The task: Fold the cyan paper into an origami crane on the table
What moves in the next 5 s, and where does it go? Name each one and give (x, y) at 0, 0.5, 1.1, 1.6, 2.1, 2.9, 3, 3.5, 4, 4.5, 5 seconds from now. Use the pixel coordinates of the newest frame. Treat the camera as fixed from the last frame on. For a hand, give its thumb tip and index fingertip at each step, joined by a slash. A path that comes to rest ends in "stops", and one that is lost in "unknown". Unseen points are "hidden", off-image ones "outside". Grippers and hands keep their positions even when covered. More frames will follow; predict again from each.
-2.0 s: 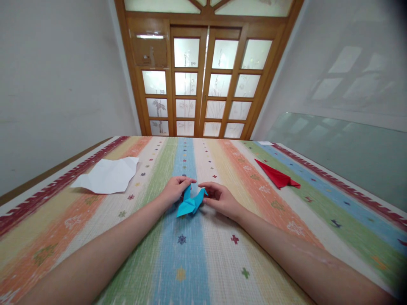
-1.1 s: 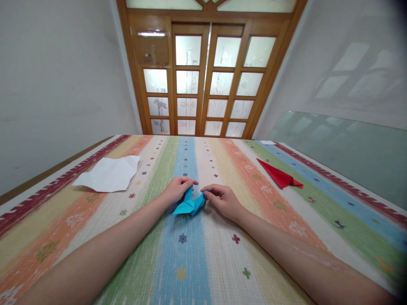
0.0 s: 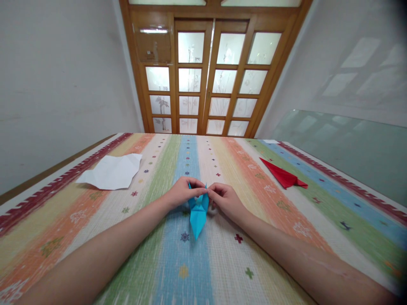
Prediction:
cyan origami paper crane: (198, 212) (199, 210) (197, 212) (198, 211) (204, 215) (204, 220) (204, 221) (206, 222) (209, 195) (202, 184) (204, 185)
left hand: (208, 191)/(206, 191) (206, 188)/(204, 189) (207, 190)/(206, 190) (207, 189)/(204, 191) (206, 187)/(203, 188) (201, 198)/(201, 197) (198, 198)/(200, 198) (193, 190)/(194, 193) (196, 169)/(192, 167) (200, 182)/(200, 182) (204, 184)/(205, 184)
right hand: (205, 190)/(207, 197) (204, 192)/(203, 198) (207, 196)/(209, 204) (207, 193)/(204, 194) (207, 194)/(207, 199) (204, 200)/(204, 204) (203, 201)/(203, 205) (204, 202)/(203, 205) (218, 180)/(216, 183) (213, 186)/(211, 183) (209, 188)/(208, 189)

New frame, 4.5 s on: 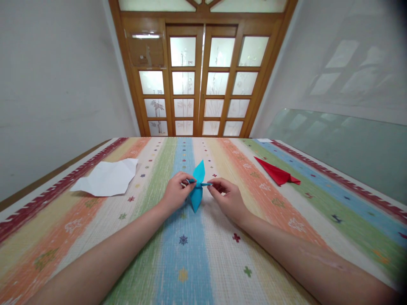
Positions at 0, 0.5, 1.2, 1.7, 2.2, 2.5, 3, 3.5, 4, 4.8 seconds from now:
cyan origami paper crane: (198, 186) (200, 186) (199, 187) (198, 188) (203, 188) (205, 187) (207, 185) (206, 180) (207, 181) (207, 188)
left hand: (196, 184)/(196, 184) (200, 186)/(201, 186) (196, 181)/(195, 182) (195, 181)/(195, 182) (201, 191)/(206, 190) (202, 191)/(206, 190) (199, 184)/(198, 186) (194, 180)/(193, 180) (191, 182)/(192, 175) (199, 181)/(201, 182)
right hand: (209, 187)/(207, 184) (205, 190)/(204, 191) (211, 181)/(211, 177) (208, 184)/(205, 185) (208, 184)/(208, 183) (210, 183)/(211, 183) (213, 181)/(214, 180) (217, 177)/(216, 180) (217, 177)/(217, 177) (212, 181)/(211, 178)

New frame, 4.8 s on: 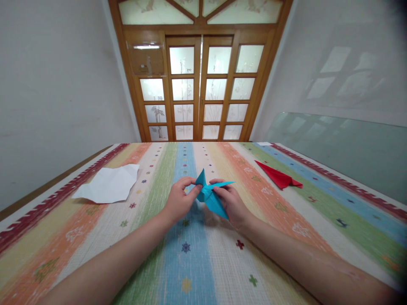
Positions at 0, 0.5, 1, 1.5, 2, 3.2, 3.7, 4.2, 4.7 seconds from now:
cyan origami paper crane: (209, 193) (206, 192) (196, 187) (197, 180) (203, 188) stops
left hand: (201, 186)/(203, 188) (201, 184)/(201, 184) (190, 182)/(185, 180) (186, 179)/(182, 179) (194, 189)/(195, 188) (192, 183)/(192, 180) (195, 186)/(195, 186) (197, 187)/(197, 182) (193, 184)/(191, 183)
right hand: (214, 187)/(212, 183) (217, 184)/(216, 181) (216, 183)/(218, 179) (213, 185)/(214, 180) (211, 186)/(209, 186) (208, 193)/(207, 191) (207, 193)/(204, 186) (206, 195)/(204, 189) (206, 195)/(206, 194)

